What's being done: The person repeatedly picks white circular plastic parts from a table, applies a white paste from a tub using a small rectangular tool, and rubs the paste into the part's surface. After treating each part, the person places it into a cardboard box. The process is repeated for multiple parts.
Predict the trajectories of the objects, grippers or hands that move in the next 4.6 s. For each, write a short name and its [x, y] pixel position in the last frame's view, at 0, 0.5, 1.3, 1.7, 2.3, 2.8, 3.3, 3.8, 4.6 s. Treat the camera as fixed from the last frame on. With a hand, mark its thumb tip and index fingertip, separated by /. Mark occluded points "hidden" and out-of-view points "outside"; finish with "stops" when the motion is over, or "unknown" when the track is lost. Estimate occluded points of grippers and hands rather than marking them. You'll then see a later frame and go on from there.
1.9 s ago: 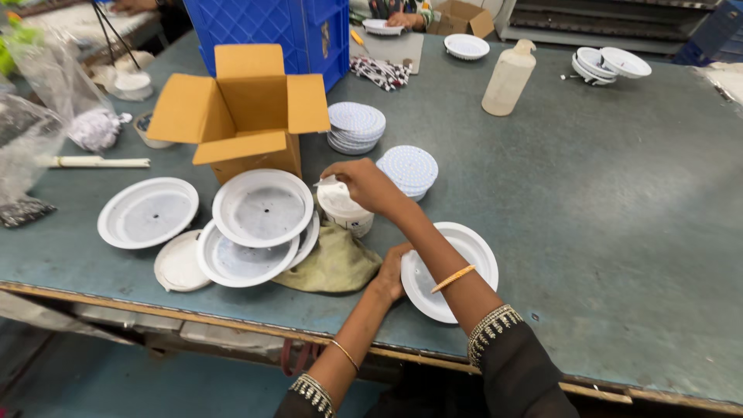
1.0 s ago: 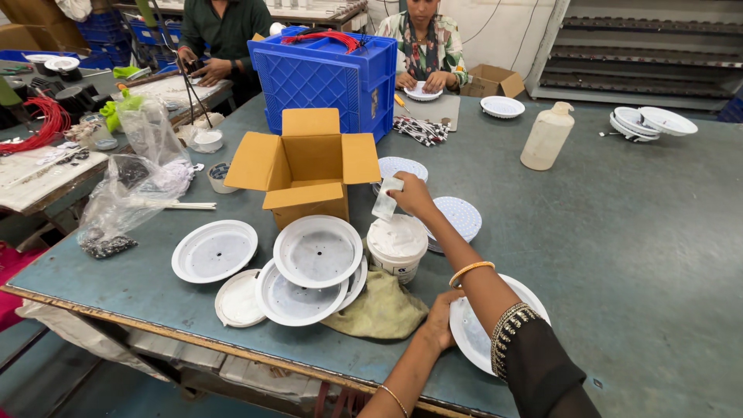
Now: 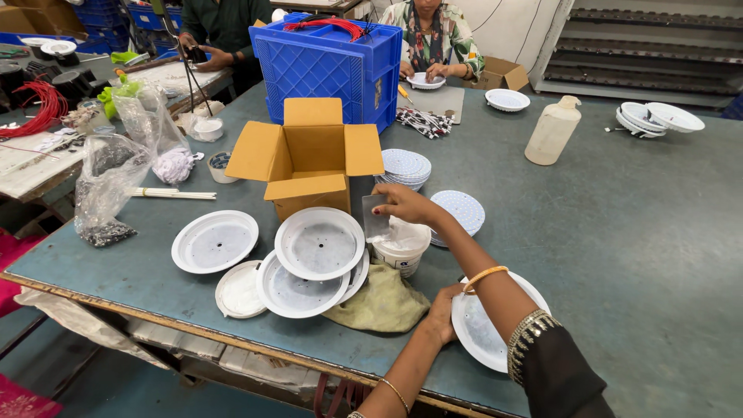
small rectangular metal scraper: [375, 216] [391, 225] [437, 205] [443, 210] [432, 218] [448, 203] [464, 218] [517, 304] [524, 326]
right hand: [367, 213]/[369, 205] [401, 223]/[394, 218] [444, 204]/[439, 197] [450, 211]/[452, 203] [438, 218]/[439, 212] [458, 207]/[458, 198] [475, 224]/[478, 220] [523, 320]/[519, 299] [531, 344]/[529, 328]

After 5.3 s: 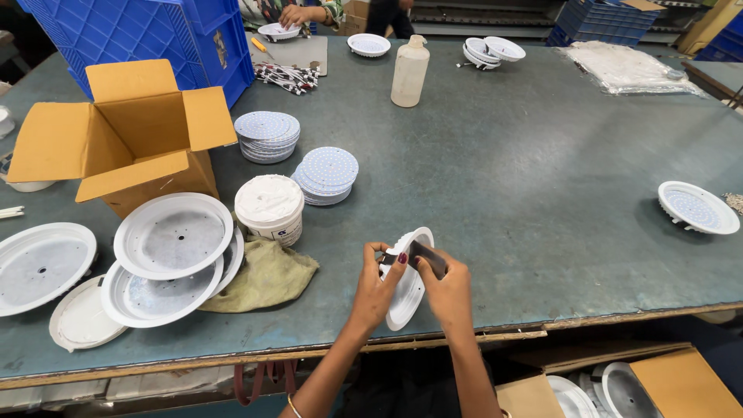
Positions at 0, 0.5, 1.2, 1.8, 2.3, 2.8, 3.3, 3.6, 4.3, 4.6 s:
small rectangular metal scraper: [427, 258] [397, 298] [422, 300] [438, 288] [410, 327] [406, 304] [424, 289] [407, 293] [398, 296] [381, 334]
white round plastic housing: [407, 279] [404, 279] [410, 282] [414, 294] [408, 291] [411, 294] [414, 302] [414, 299] [415, 297] [414, 291]
left hand: [403, 257]/[390, 252] [385, 245]/[383, 249] [397, 255]/[387, 257] [405, 283]/[391, 277] [384, 280]/[377, 274] [387, 293]/[376, 282] [388, 302]/[376, 286] [386, 300]/[374, 283] [373, 289]/[370, 280] [364, 278]/[365, 275]
right hand: [418, 260]/[419, 248] [403, 312]/[383, 291] [423, 304]/[419, 290] [432, 290]/[430, 282] [412, 332]/[403, 317] [406, 317]/[411, 298] [421, 285]/[419, 295] [402, 296]/[402, 281] [393, 303]/[391, 284] [392, 351]/[382, 327]

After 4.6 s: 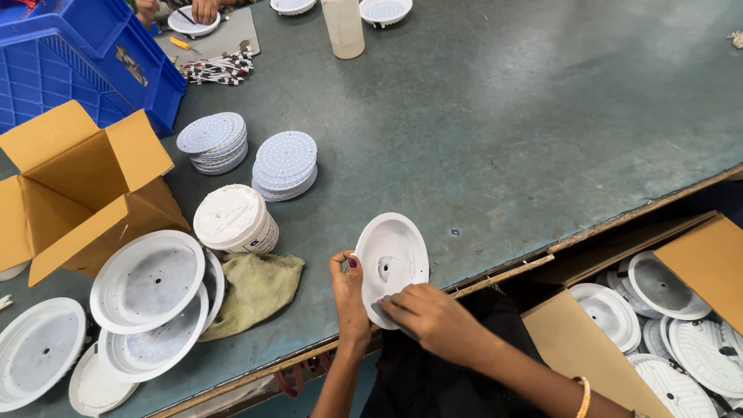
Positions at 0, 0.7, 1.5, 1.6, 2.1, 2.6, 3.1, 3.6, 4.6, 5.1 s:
small rectangular metal scraper: [384, 310] [411, 271] [446, 232] [446, 228] [448, 225] [471, 211] [284, 188] [251, 196] [252, 209] [273, 187]
white round plastic housing: [390, 269] [392, 268] [403, 228] [404, 218] stops
round LED board with metal back: [286, 156] [286, 156] [286, 156] [286, 156] [286, 149] [294, 124] [331, 278] [324, 270] [322, 269] [313, 268]
left hand: [352, 259]/[357, 254] [355, 256]/[357, 253] [353, 207]/[376, 208] [364, 193]/[378, 207] [318, 135]/[252, 131] [334, 118]/[266, 109] [300, 282]/[352, 236] [293, 274]/[347, 229] [292, 272]/[338, 229] [282, 274]/[325, 231]
right hand: [400, 322]/[383, 302] [414, 278]/[398, 260] [440, 232]/[434, 225] [443, 229]/[437, 223] [445, 224]/[437, 218] [475, 210]/[469, 203] [292, 184]/[279, 180] [258, 201]/[243, 193] [264, 208]/[258, 206] [276, 187]/[274, 180]

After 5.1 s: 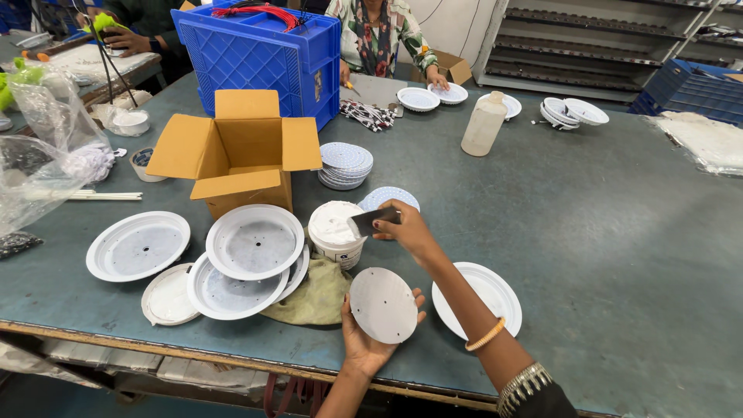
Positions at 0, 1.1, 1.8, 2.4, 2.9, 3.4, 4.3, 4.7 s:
small rectangular metal scraper: [373, 221] [443, 313] [447, 338] [431, 377] [445, 339] [454, 349] [457, 335] [451, 354]
round LED board with metal back: [383, 305] [399, 322] [417, 332] [416, 331] [414, 324] [425, 318] [426, 321] [426, 325]
left hand: [343, 295]/[393, 279] [373, 326]/[407, 299] [413, 328]/[425, 296] [387, 299]/[431, 314] [389, 298]/[426, 300] [408, 306]/[423, 282] [417, 330]/[416, 277] [424, 339]/[421, 281]
right hand: [376, 222]/[376, 216] [442, 314]/[437, 317] [436, 335]/[436, 314] [433, 379]/[421, 362] [448, 341]/[438, 317] [446, 347]/[443, 330] [450, 331]/[453, 328] [440, 354]/[438, 354]

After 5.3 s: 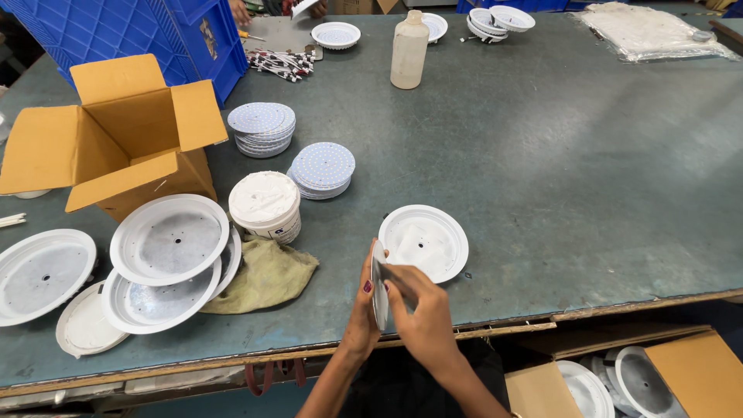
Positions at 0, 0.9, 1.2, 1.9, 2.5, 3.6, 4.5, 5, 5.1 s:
small rectangular metal scraper: [397, 284] [388, 319] [374, 286] [546, 299] outside [478, 298] [376, 271] [332, 275] [339, 281]
white round plastic housing: [423, 244] [423, 244] [423, 244] [423, 244] [406, 244] [683, 201] stops
round LED board with metal back: [378, 286] [364, 281] [370, 282] [421, 228] [401, 246] [685, 201] stops
white round plastic housing: [582, 392] [582, 392] [582, 392] [582, 392] [582, 392] [563, 397] outside [425, 309] [416, 305]
left hand: [368, 282]/[374, 245] [329, 270]/[366, 249] [335, 270]/[376, 252] [441, 244]/[426, 204] [368, 244]/[362, 233] [481, 318]/[483, 324] [379, 284]/[389, 273] [339, 287]/[347, 292] [347, 296]/[355, 302]
right hand: [387, 285]/[383, 267] [398, 331]/[383, 304] [380, 297]/[372, 276] [549, 307]/[550, 292] outside [581, 399]/[609, 412] outside [466, 308]/[458, 299] [457, 298]/[450, 291]

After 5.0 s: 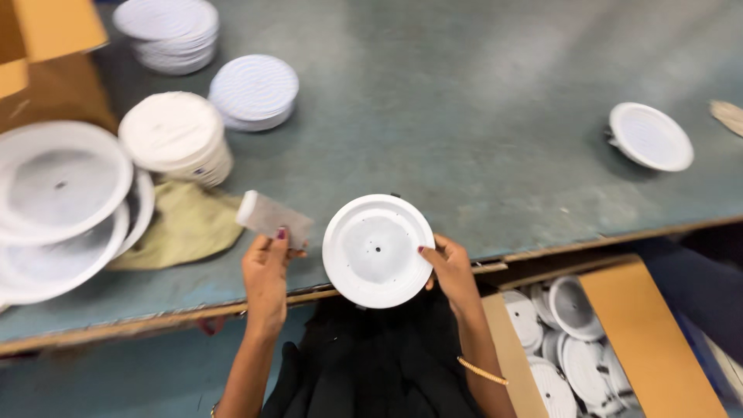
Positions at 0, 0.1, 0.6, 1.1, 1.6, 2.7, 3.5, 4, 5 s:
small rectangular metal scraper: [275, 219] [283, 225] [363, 246] [431, 219] [430, 216] [451, 225] [443, 212] [425, 211] [428, 209]
white round plastic housing: [378, 251] [370, 247] [366, 242] [371, 242] [379, 241] [369, 252] [361, 240] [362, 242] [368, 239]
left hand: [283, 233]/[294, 237] [293, 241]/[303, 247] [364, 263]/[367, 274] [294, 245]/[304, 235] [243, 230]/[228, 221] [239, 221]/[226, 207] [307, 202]/[339, 193] [323, 229]/[311, 205] [353, 289]/[315, 235]
right hand: [420, 249]/[413, 239] [411, 239]/[405, 231] [386, 256]/[378, 261] [449, 238]/[437, 242] [448, 233]/[435, 230] [464, 242]/[453, 235] [450, 229]/[435, 217] [443, 228]/[433, 221] [445, 225]/[438, 219]

